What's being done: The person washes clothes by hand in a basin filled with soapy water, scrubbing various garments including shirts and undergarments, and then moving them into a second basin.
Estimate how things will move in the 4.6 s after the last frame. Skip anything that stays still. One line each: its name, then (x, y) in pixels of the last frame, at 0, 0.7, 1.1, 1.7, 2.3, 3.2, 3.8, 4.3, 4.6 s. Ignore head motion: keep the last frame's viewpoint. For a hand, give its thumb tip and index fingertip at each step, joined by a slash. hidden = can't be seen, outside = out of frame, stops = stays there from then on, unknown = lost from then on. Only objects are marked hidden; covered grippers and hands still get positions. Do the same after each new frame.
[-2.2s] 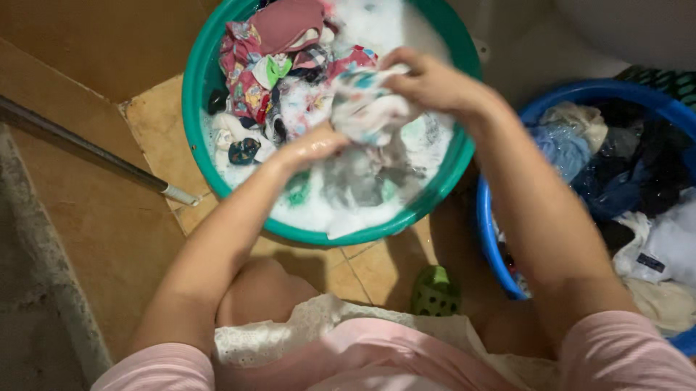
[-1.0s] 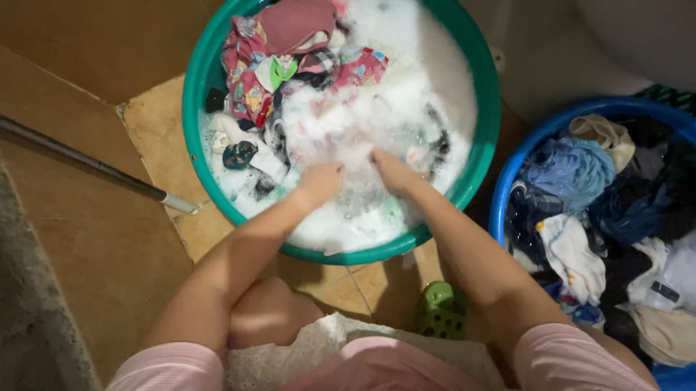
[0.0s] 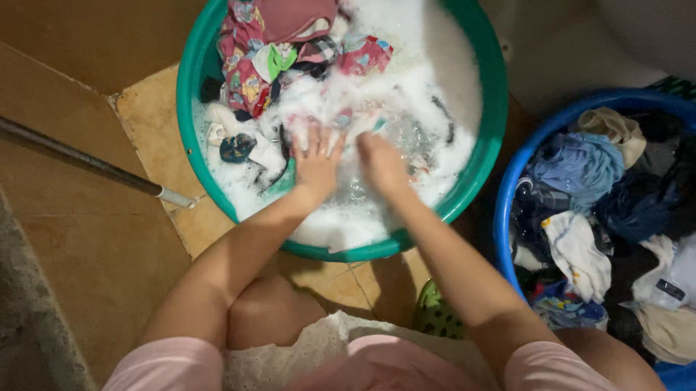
white garment with teal print: (359, 133) (381, 95) (377, 106) (428, 172) (526, 181) (537, 185) (546, 189) stops
beige floral underwear: hidden hidden hidden hidden hidden (404, 106) (405, 105) (355, 139) (376, 148)
left hand: (332, 168)/(341, 135) (380, 106)/(370, 73) (344, 72)/(384, 81) (449, 146)/(448, 141) (439, 149)/(433, 144) (365, 121)/(365, 100) (330, 155)/(329, 122) (351, 170)/(350, 168) (366, 171)/(357, 138)
right hand: (364, 151)/(365, 148) (433, 90)/(396, 108) (385, 103)/(396, 87) (393, 187)/(387, 181) (500, 192)/(510, 178) (457, 62)/(453, 62) (510, 53)/(492, 68) (354, 174)/(353, 163) (379, 137)/(362, 122)

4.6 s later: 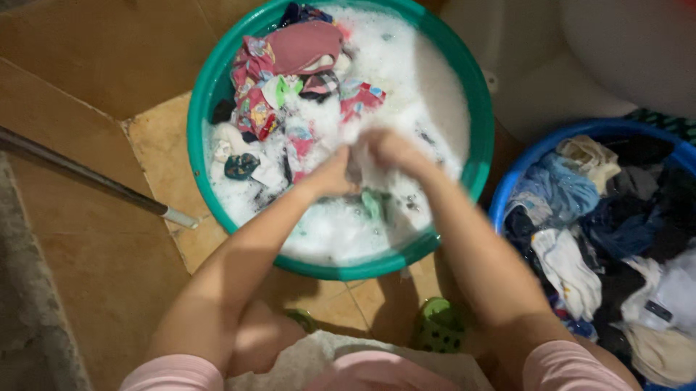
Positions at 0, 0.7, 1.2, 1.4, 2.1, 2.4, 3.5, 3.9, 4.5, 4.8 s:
beige floral underwear: (368, 165) (386, 127) (373, 145) (392, 184) (542, 196) (545, 193) (552, 183) stops
mint green shorts with blue waistband: (374, 204) (374, 204) (374, 204) (374, 207) (374, 213) (383, 206) (347, 147) (322, 140) (344, 126) (334, 118)
left hand: (359, 187)/(350, 156) (373, 99)/(386, 101) (381, 108)/(406, 105) (431, 177)/(455, 183) (399, 191)/(402, 167) (390, 185)/(393, 173) (285, 115)/(282, 111) (350, 212)/(344, 175) (320, 113)/(310, 99) (280, 123)/(261, 98)
right hand: (371, 155)/(355, 140) (417, 103)/(394, 100) (365, 150)/(373, 135) (380, 215)/(374, 208) (507, 197)/(532, 176) (456, 167)/(453, 143) (429, 89)/(429, 89) (363, 185)/(355, 161) (381, 161)/(379, 150) (407, 101)/(399, 79)

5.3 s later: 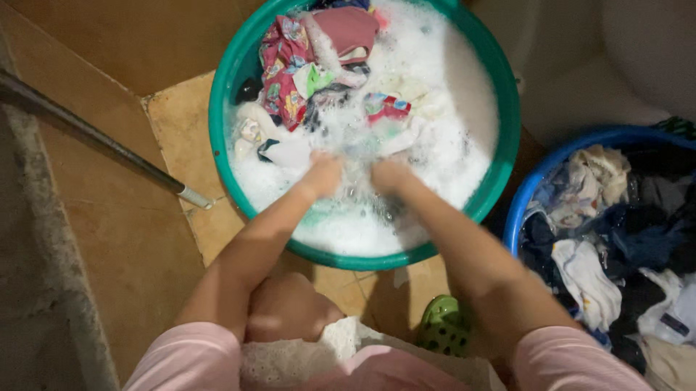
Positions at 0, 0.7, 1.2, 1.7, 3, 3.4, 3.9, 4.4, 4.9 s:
mint green shorts with blue waistband: (357, 168) (349, 150) (352, 139) (427, 106) (505, 197) (601, 225) (587, 223) (593, 229) (593, 229)
cream underwear: hidden hidden hidden (395, 156) (395, 156) (395, 156) (395, 156) (378, 153) (365, 152)
left hand: (345, 179)/(346, 166) (311, 148)/(303, 124) (354, 147)/(355, 128) (350, 95)/(346, 81) (464, 144)/(448, 147) (553, 210)/(538, 189) (476, 218)/(495, 190) (345, 168)/(343, 140) (340, 188)/(348, 168)
right hand: (373, 186)/(375, 174) (420, 135)/(414, 120) (354, 165)/(358, 140) (484, 89)/(453, 75) (411, 218)/(405, 208) (565, 209)/(593, 187) (538, 200)/(544, 195) (388, 102)/(384, 117) (378, 171)/(376, 162)

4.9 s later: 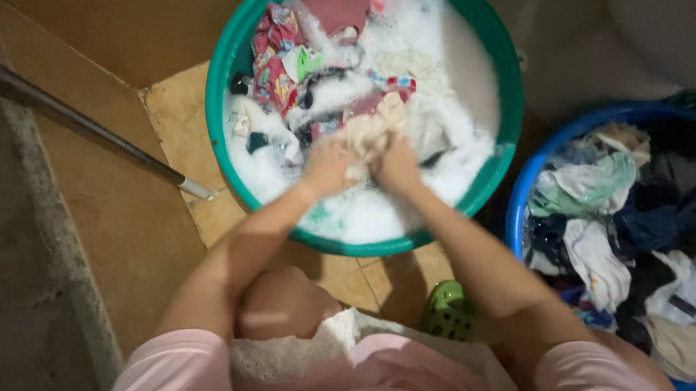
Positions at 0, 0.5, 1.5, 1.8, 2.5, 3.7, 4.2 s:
cream underwear: (370, 133) (386, 123) (405, 102) (391, 110) (548, 151) (590, 145) (590, 145)
off-white shorts with yellow waistband: (411, 71) (411, 71) (411, 71) (411, 71) (411, 71) (393, 125) (399, 111)
left hand: (346, 169)/(354, 149) (296, 123)/(307, 112) (382, 103)/(381, 75) (380, 78)/(387, 81) (475, 130)/(472, 137) (363, 146)/(347, 106) (377, 147)/(373, 118)
right hand: (383, 151)/(381, 142) (473, 82)/(469, 89) (462, 79)/(433, 85) (411, 88)/(397, 88) (555, 145)/(566, 135) (396, 97)/(397, 91) (403, 142)/(407, 116)

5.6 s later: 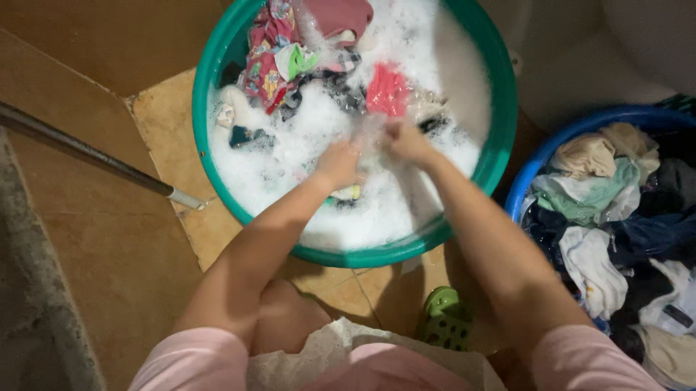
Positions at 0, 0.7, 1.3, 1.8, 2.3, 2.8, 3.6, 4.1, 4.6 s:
off-white shorts with yellow waistband: (364, 163) (349, 125) (393, 111) (371, 146) (355, 122) (347, 168) (365, 136) (413, 104) (421, 137)
left hand: (361, 171)/(363, 139) (312, 69)/(309, 67) (385, 129)/(382, 93) (366, 163)/(359, 140) (304, 100)/(301, 84) (344, 148)/(340, 143) (364, 156)/(365, 140) (398, 151)/(358, 77) (391, 100)/(391, 81)
right hand: (380, 142)/(380, 134) (378, 121)/(385, 85) (417, 91)/(420, 89) (374, 151)/(378, 142) (416, 112)/(425, 100) (376, 154)/(376, 151) (366, 175)/(373, 153) (465, 50)/(438, 53) (498, 126)/(486, 121)

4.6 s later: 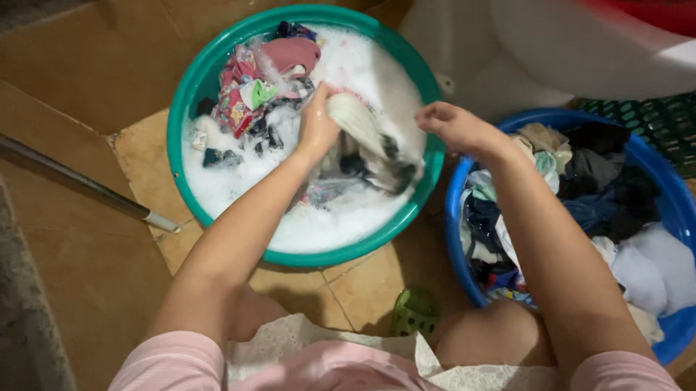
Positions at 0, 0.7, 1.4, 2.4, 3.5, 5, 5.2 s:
off-white shorts with yellow waistband: (359, 130) (379, 71) (483, 142) (537, 196) (594, 220) stops
small white garment with black trim: hidden hidden hidden hidden (348, 187) (525, 162) (511, 180)
left hand: (341, 110)/(338, 95) (354, 61)/(355, 42) (454, 155)/(453, 141) (455, 166)/(468, 166) (342, 177)/(338, 156) (414, 180)/(410, 164) (334, 190)/(331, 178)
right hand: (418, 117)/(414, 117) (430, 62)/(380, 70) (507, 112)/(509, 114) (513, 170)/(514, 170) (354, 189)/(355, 180) (486, 181)/(500, 155) (477, 203)/(483, 185)

